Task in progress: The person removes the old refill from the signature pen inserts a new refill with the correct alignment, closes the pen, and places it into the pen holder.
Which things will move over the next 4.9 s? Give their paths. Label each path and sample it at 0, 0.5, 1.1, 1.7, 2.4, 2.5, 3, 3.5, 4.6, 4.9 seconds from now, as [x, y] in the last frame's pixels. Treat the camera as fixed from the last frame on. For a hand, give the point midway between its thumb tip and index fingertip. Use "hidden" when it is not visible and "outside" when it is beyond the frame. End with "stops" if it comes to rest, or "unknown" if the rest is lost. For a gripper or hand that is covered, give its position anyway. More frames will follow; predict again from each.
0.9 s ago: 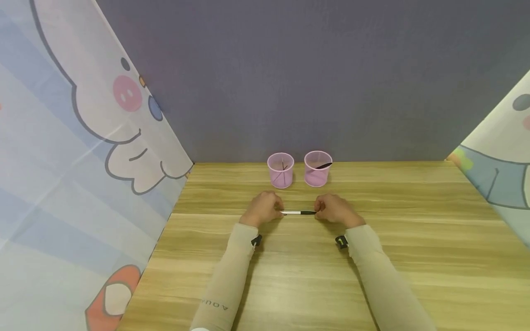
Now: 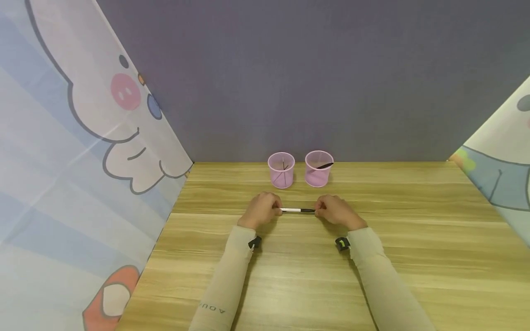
white pen barrel: [290, 211] [290, 203] stops
black pen grip with refill: [308, 211] [309, 204] [309, 200] stops
right hand: [318, 214] [320, 207] stops

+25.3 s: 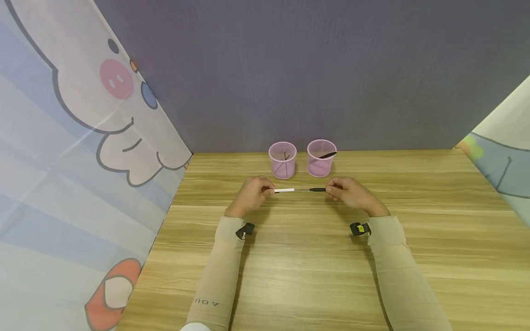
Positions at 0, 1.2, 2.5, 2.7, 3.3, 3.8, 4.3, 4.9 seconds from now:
white pen barrel: [282, 190] [281, 189] [282, 192] [285, 195] [290, 202] stops
left hand: [274, 193] [272, 192] [274, 195] [277, 197] [281, 205] [282, 210] [282, 209] [283, 198]

